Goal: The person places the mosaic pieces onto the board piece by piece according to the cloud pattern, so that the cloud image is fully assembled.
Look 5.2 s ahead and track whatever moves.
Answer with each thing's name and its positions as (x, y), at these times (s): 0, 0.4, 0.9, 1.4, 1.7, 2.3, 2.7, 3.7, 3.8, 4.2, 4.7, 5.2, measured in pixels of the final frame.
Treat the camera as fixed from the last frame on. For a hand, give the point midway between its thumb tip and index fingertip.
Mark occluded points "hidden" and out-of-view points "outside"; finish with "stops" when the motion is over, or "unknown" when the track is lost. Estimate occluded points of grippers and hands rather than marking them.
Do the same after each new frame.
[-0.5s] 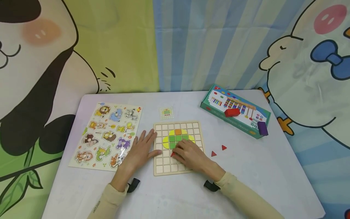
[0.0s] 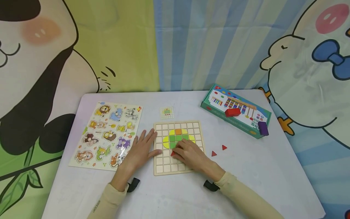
red triangle mosaic piece: (214, 154) (214, 154) (214, 154) (214, 154) (214, 153) (195, 146) (180, 152) stops
right hand: (171, 155) (178, 153) (208, 150) (213, 156) (213, 156) (194, 150) (178, 154) (189, 151) (197, 149) (220, 149) (223, 149) (219, 148)

